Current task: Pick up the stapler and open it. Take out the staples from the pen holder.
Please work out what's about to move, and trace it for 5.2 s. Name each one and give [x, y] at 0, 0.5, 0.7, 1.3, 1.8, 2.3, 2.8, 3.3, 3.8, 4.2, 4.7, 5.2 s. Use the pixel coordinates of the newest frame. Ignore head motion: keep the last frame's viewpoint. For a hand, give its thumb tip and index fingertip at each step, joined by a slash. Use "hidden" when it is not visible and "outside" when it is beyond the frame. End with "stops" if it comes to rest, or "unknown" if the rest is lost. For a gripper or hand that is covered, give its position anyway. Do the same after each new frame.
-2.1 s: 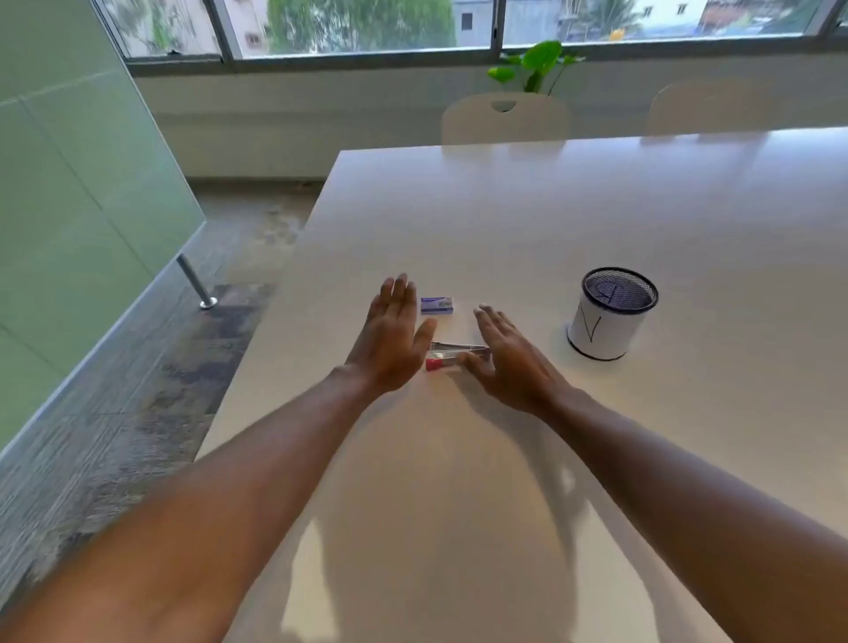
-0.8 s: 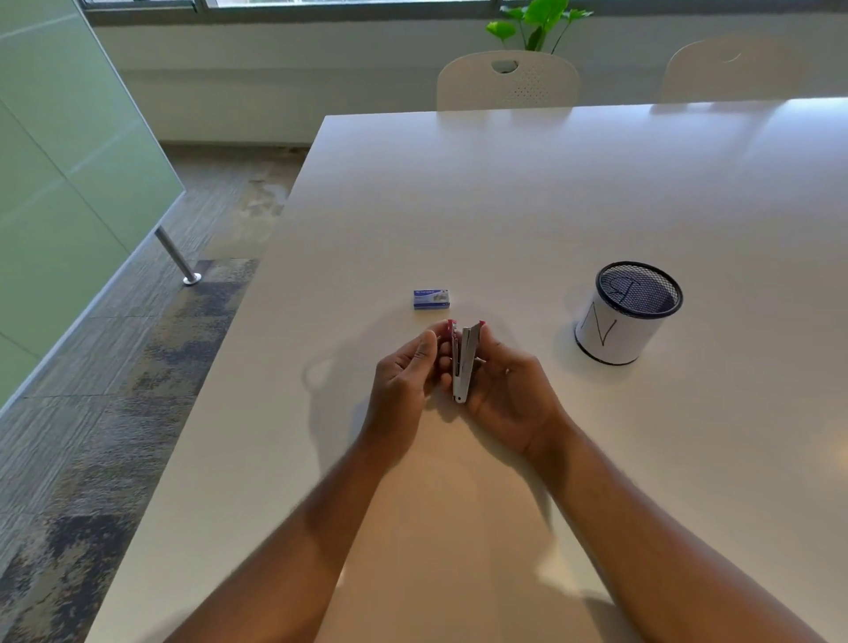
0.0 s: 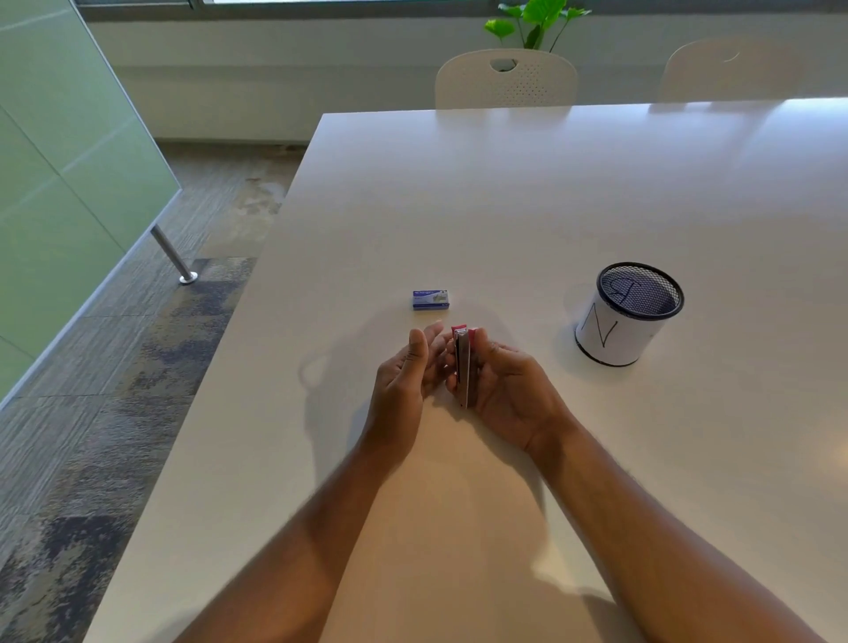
metal stapler with pink tips: [465, 365] [458, 368] [457, 369] [460, 377] [456, 374] [457, 381] [448, 375] [443, 387] [447, 403] [447, 405] [447, 405] [453, 399]
left hand: [423, 333]/[436, 324] [419, 329]/[444, 324] [415, 328]/[446, 326] [447, 354]/[448, 338] [450, 355]/[454, 345] [451, 357]/[462, 354] [431, 350]/[447, 341] [424, 339]/[440, 329] [431, 347]/[452, 336] [433, 348]/[453, 338] [432, 349]/[452, 336] [439, 352]/[455, 344]
right hand: [470, 329]/[439, 336] [461, 342]/[434, 343] [460, 342]/[435, 341] [460, 345]/[441, 340] [464, 362]/[451, 339] [462, 362]/[451, 346] [465, 369]/[465, 357] [477, 446]/[461, 421] [452, 353]/[435, 334] [450, 354]/[434, 348] [460, 376]/[446, 369] [460, 381]/[459, 374]

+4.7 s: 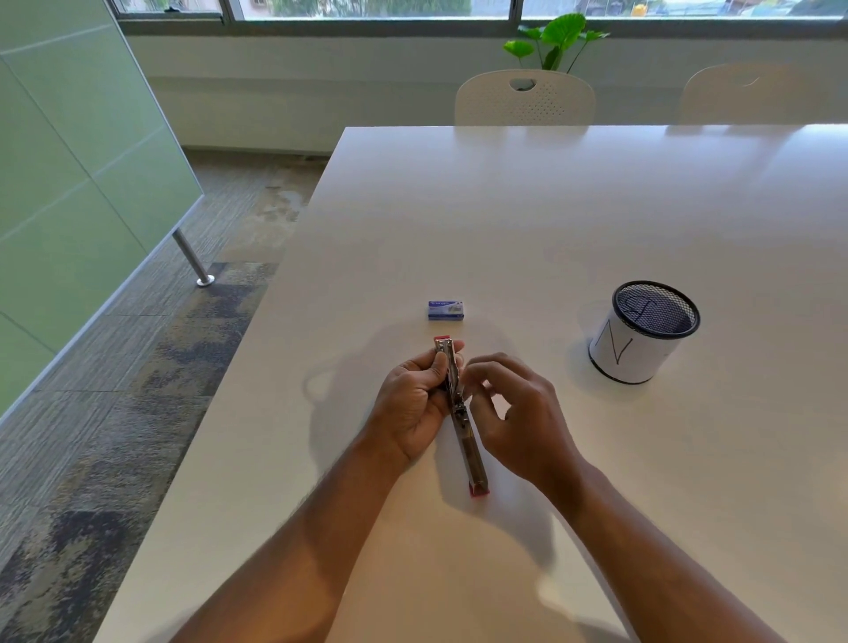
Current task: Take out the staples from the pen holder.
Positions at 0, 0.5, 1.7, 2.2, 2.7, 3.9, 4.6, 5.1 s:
metal stapler with pink tips: [460, 415] [467, 408] [449, 427] [445, 417] [446, 405] [442, 395] [472, 370] [446, 386]
thin silver staple strip: hidden hidden hidden [465, 408] [463, 394] [460, 382] [478, 384] hidden
left hand: [446, 359]/[467, 347] [454, 362]/[470, 355] [479, 366]/[486, 360] [472, 376]/[478, 390] [458, 366]/[468, 382] [461, 351]/[469, 360] [469, 389]/[486, 377] [450, 346]/[463, 355]
right hand: [474, 386]/[461, 378] [474, 391]/[473, 384] [481, 380]/[461, 373] [474, 377]/[456, 376] [470, 377]/[453, 379] [476, 369]/[457, 369] [492, 345]/[479, 352] [478, 368]/[471, 382]

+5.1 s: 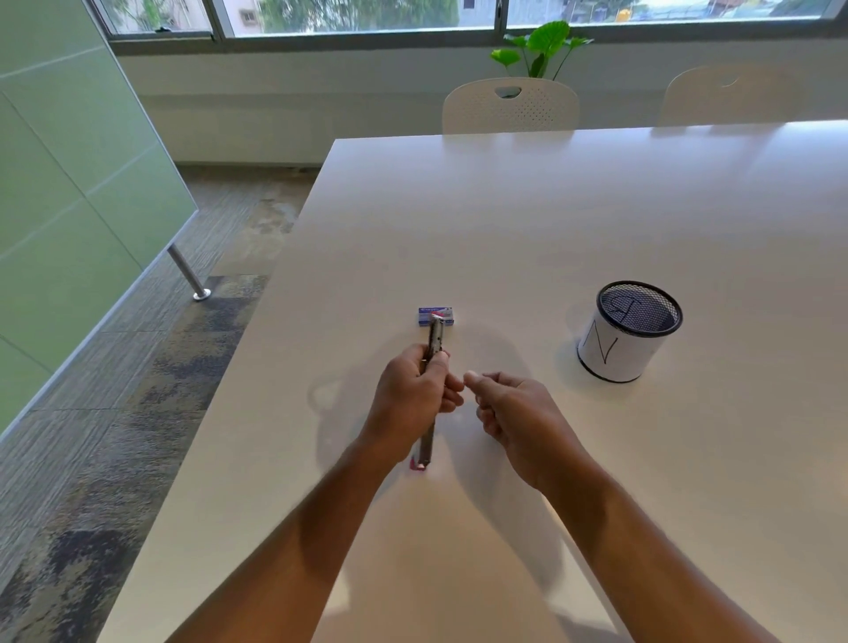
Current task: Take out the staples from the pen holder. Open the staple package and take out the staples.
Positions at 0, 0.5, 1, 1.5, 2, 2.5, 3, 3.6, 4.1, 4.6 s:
metal stapler with pink tips: [432, 391] [449, 378] [461, 386] [470, 385] stops
left hand: [438, 351]/[452, 359] [425, 362]/[404, 351] [426, 388]/[432, 378] [444, 394]/[446, 371] [462, 390]/[466, 372] [459, 380]/[460, 363] [422, 340]/[427, 332] [420, 322]/[408, 313] [430, 318]/[425, 324] [425, 321]/[424, 329]
right hand: [466, 372]/[460, 386] [472, 388]/[471, 386] [489, 387]/[486, 387] [549, 334]/[537, 326] [631, 312]/[612, 313] [627, 311]/[603, 316] [497, 285]/[490, 280] [453, 323]/[453, 313] [461, 330]/[462, 306] [471, 318]/[464, 303]

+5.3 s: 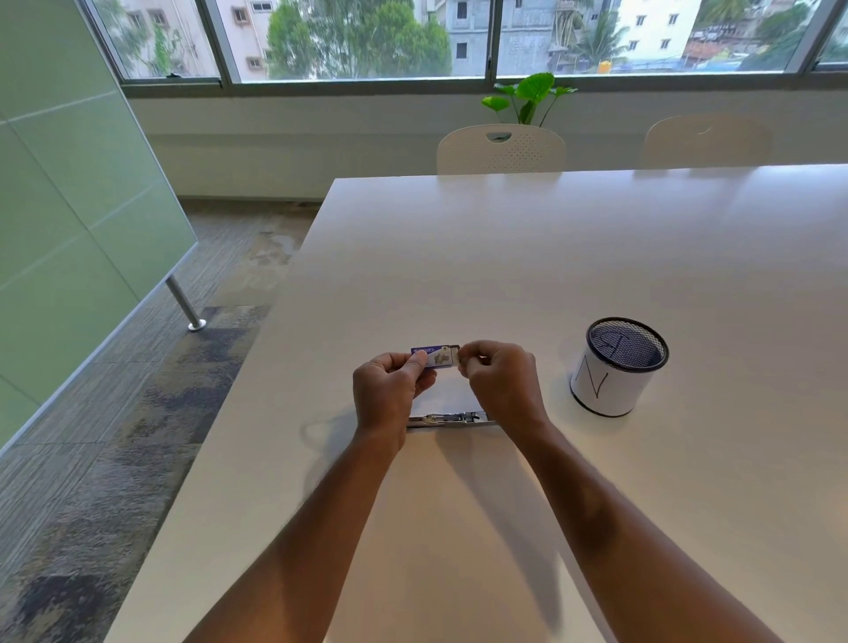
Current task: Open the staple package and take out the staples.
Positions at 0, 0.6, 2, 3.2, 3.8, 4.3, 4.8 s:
left hand: [421, 356]/[422, 363] [421, 353]/[422, 358] [441, 346]/[446, 357] [430, 350]/[437, 357] [423, 371]/[424, 348] [424, 378]/[428, 361] [429, 378]/[430, 358]
right hand: [472, 358]/[456, 361] [457, 347]/[453, 352] [457, 355]/[452, 356] [479, 361]/[473, 351] [465, 356]/[451, 353] [455, 360]/[447, 359] [460, 358]/[451, 362]

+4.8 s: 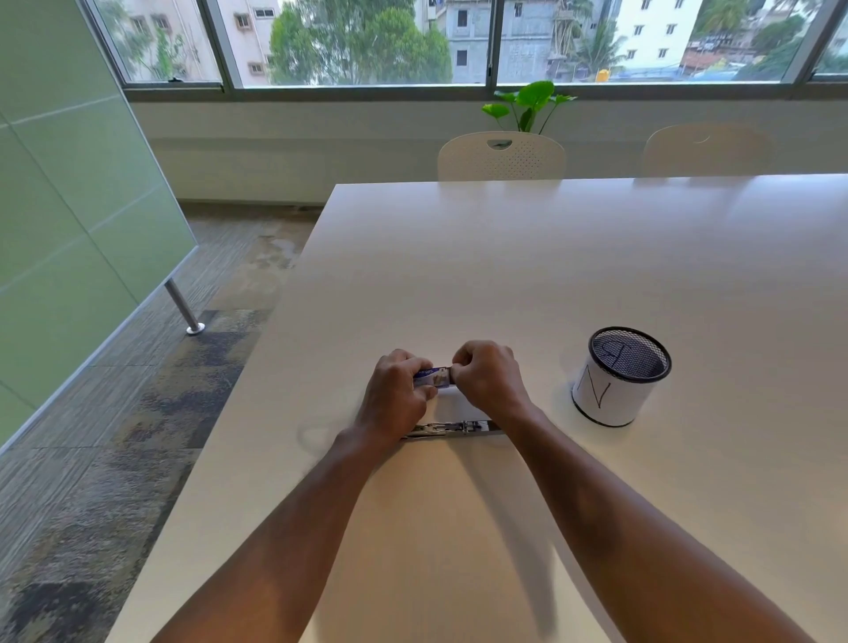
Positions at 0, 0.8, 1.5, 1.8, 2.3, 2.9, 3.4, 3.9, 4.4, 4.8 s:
left hand: [429, 386]/[431, 366] [433, 386]/[431, 362] [435, 383]/[431, 361] [435, 383]/[431, 359] [433, 380]/[429, 358] [428, 375]/[422, 353] [432, 376]/[427, 351] [436, 374]/[430, 349] [430, 370]/[433, 365] [409, 372]/[409, 361]
right hand: [461, 366]/[452, 370] [455, 360]/[455, 367] [455, 362]/[458, 372] [458, 360]/[457, 372] [462, 360]/[454, 369] [472, 348]/[461, 354] [458, 358]/[454, 349] [460, 355]/[455, 344] [464, 360]/[455, 353] [453, 415]/[449, 401]

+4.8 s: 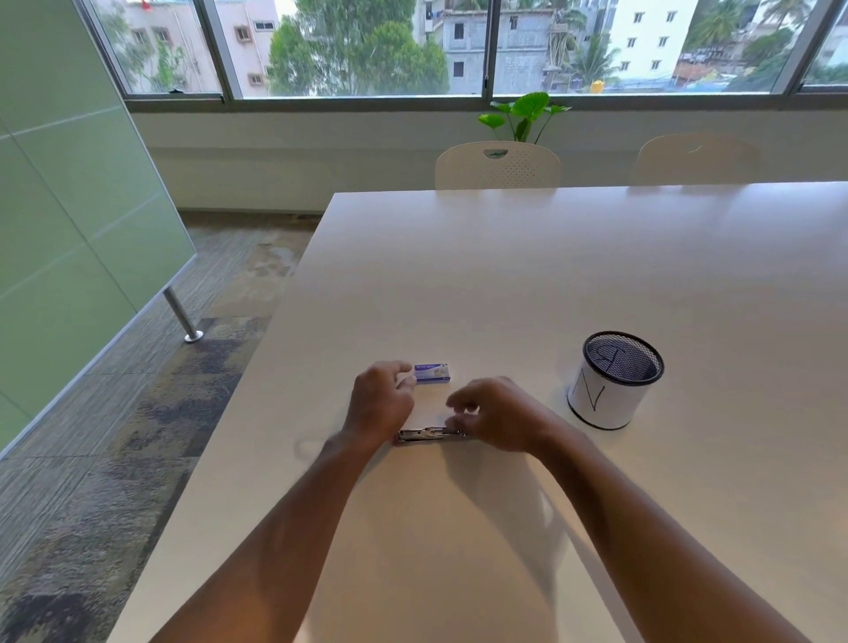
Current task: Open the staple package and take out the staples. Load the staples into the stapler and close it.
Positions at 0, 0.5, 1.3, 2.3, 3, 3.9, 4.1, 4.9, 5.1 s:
metal stapler with pink tips: [448, 434] [448, 424] [443, 443] stops
short silver staple strip: hidden [495, 391] [495, 391] [495, 391] [495, 391] hidden hidden [436, 409] [435, 409]
left hand: [407, 376]/[407, 366] [390, 413]/[390, 402] [429, 413]/[445, 402] [429, 414]/[447, 402] [430, 422]/[446, 403] [427, 418]/[440, 407] [426, 417]/[437, 406] [426, 416]/[442, 400] [428, 415]/[444, 402]
right hand: [451, 419]/[447, 405] [449, 429]/[460, 431] [454, 392]/[436, 371] [452, 412]/[436, 411] [447, 418]/[434, 411] [488, 386]/[495, 373] [492, 390]/[494, 392] [447, 411]/[435, 412] [443, 402]/[431, 396]

